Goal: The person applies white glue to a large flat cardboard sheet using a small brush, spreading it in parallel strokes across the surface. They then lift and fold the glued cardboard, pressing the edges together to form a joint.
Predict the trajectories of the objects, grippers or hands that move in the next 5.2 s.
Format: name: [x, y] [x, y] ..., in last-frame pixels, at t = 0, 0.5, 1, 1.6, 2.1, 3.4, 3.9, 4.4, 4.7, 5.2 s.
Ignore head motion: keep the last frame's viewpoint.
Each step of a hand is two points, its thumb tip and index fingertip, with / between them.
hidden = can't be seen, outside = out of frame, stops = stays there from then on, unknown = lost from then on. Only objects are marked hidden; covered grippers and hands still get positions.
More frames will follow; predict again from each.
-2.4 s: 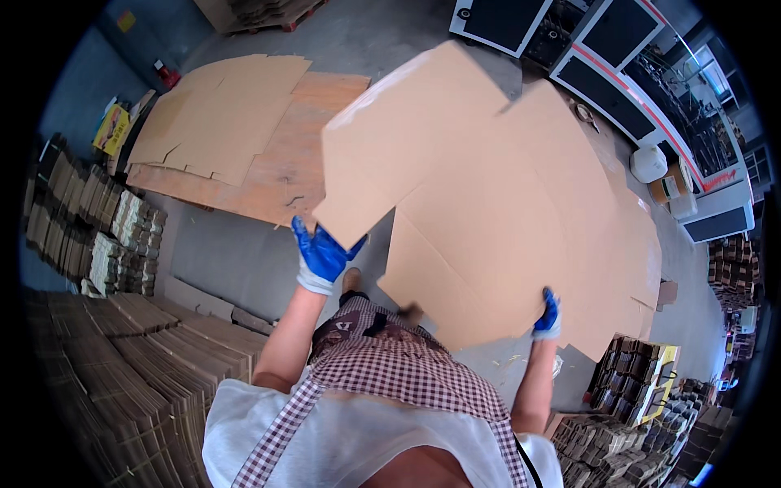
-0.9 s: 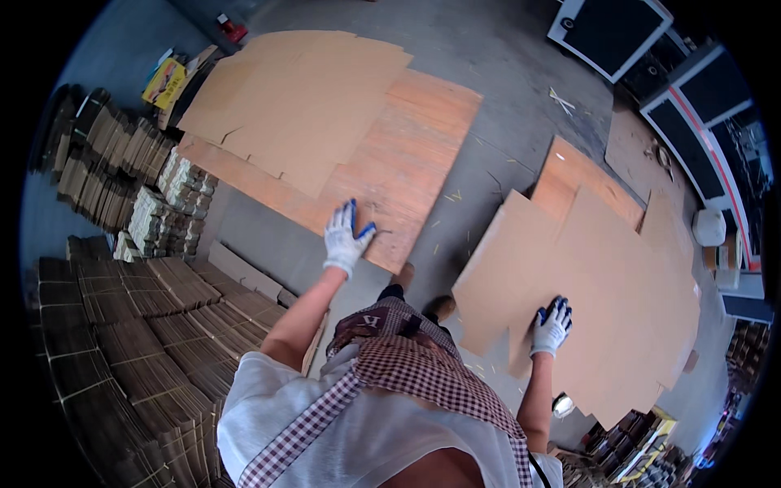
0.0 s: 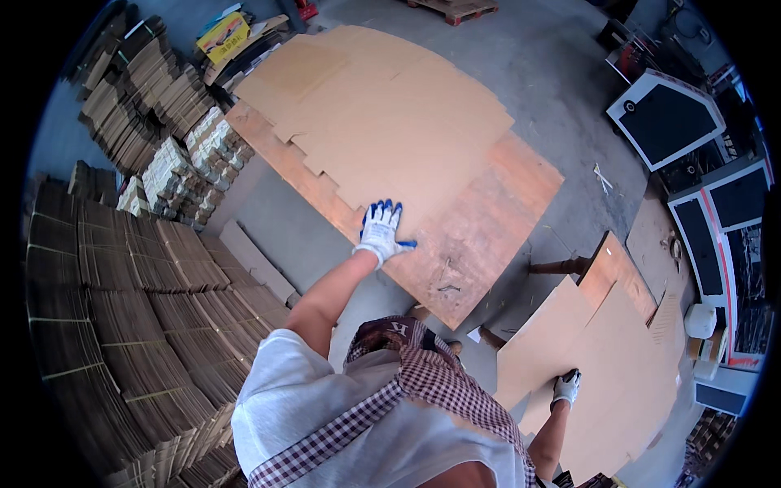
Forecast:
die-cut cardboard sheet with glued edge and yellow printed face: [586, 366] [587, 369] [578, 377] [566, 378] [562, 375] [576, 385] [579, 386] [582, 384] [580, 381] [582, 375]
brown die-cut cardboard sheet: [397, 134] [402, 169] [440, 188] [441, 199] [443, 194] [492, 249] [494, 255] [502, 254] stops
left hand: [413, 247]/[398, 204] [387, 287]/[408, 257] [422, 306]/[446, 281] [427, 311]/[454, 293] [424, 309]/[452, 292] [472, 373]/[498, 352] [468, 378]/[490, 356] [467, 375]/[493, 358] [472, 379]/[494, 360] [467, 375]/[499, 363]
right hand: [559, 378]/[578, 369] [566, 377]/[576, 379] [506, 416]/[496, 407] [515, 404]/[510, 394] [517, 413]/[514, 407] [499, 394]/[493, 388] [502, 395]/[497, 392] [505, 400]/[500, 396] [501, 397]/[497, 393] [512, 387]/[504, 382]

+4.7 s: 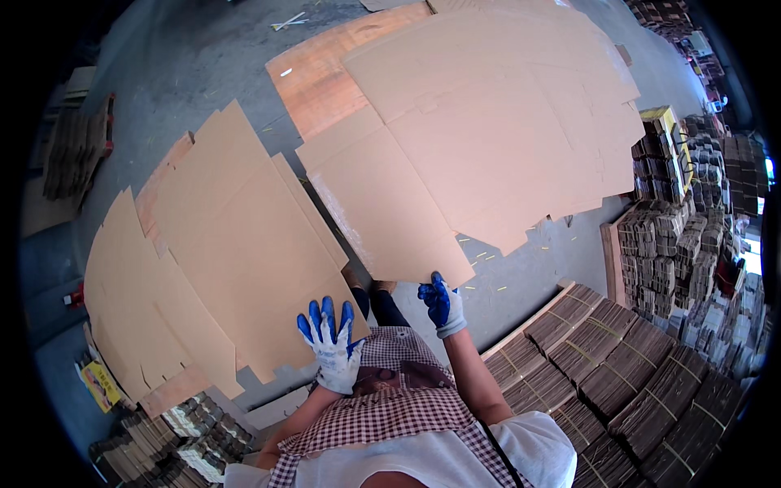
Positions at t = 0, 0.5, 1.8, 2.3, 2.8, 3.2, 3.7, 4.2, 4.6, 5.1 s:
die-cut cardboard sheet with glued edge and yellow printed face: [464, 156] [453, 154] [333, 194] [286, 219] [286, 219] [286, 219] [286, 219] [322, 210] [309, 206] [309, 206]
brown die-cut cardboard sheet: [240, 248] [241, 254] [187, 293] [219, 269] [211, 293] [202, 301] [193, 291] [195, 298] [185, 296] [185, 294]
left hand: [363, 339]/[348, 306] [361, 337]/[352, 303] [268, 399]/[239, 375] [285, 384]/[257, 354] [183, 402]/[177, 397] [165, 402]/[165, 404] [272, 323]/[260, 290] [307, 319]/[318, 295] [239, 279]/[224, 251] [226, 261]/[210, 236]
right hand: [436, 274]/[431, 274] [423, 261]/[416, 264] [331, 310]/[323, 316] [316, 335]/[309, 309] [296, 351]/[294, 330] [281, 360]/[282, 344] [295, 362]/[294, 349] stops

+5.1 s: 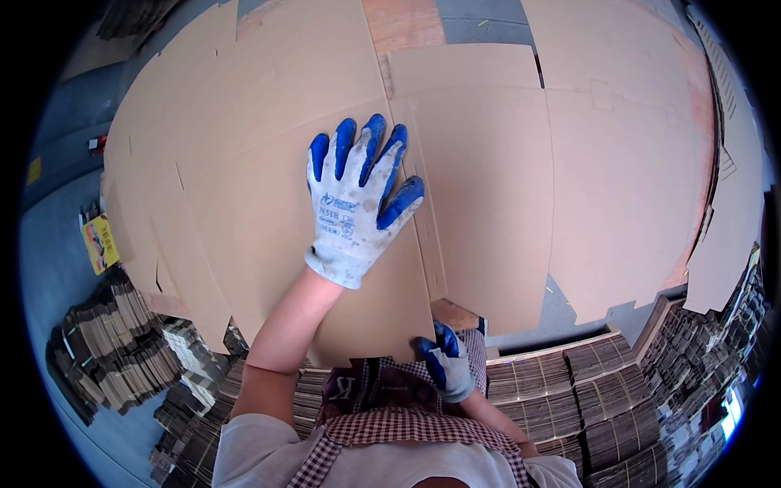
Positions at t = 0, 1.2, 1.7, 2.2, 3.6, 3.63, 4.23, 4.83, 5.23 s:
brown die-cut cardboard sheet: [281, 205] [282, 197] [295, 195] [296, 198] [285, 199] [285, 199] [288, 201] [290, 205] [285, 200]
left hand: [407, 187]/[402, 134] [415, 182]/[411, 129] [410, 178]/[410, 137] [404, 163]/[405, 124] [400, 157]/[401, 120] [401, 157]/[402, 121] [405, 161]/[405, 125] [436, 282]/[443, 247] [446, 191]/[430, 138]
right hand: [419, 346]/[417, 328] [415, 344]/[415, 323] [415, 341]/[414, 317] [414, 345]/[410, 322] [410, 329]/[398, 316] [410, 329]/[398, 316] [415, 322]/[409, 326] [418, 315]/[414, 321] [417, 313]/[412, 320]

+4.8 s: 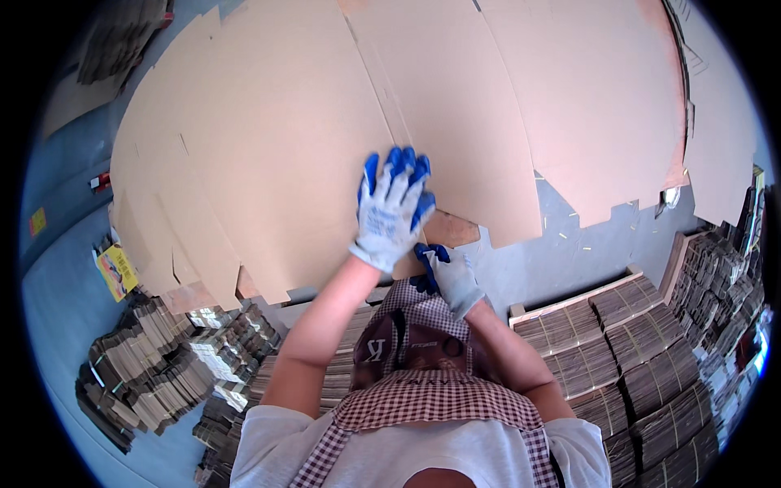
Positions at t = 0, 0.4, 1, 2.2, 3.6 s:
die-cut cardboard sheet with glued edge and yellow printed face: [545, 104] [545, 104] [545, 104] [730, 108] [561, 50]
brown die-cut cardboard sheet: [281, 152] [276, 149] [260, 148] stops
left hand: [428, 203]/[425, 165] [416, 113]/[391, 70] [421, 229]/[420, 188] [621, 167]/[620, 126] [539, 143]/[528, 102]
right hand: [421, 249]/[420, 258] [420, 248]/[418, 258] [602, 225]/[605, 222] [742, 230]/[741, 218] [581, 50]/[601, 19]

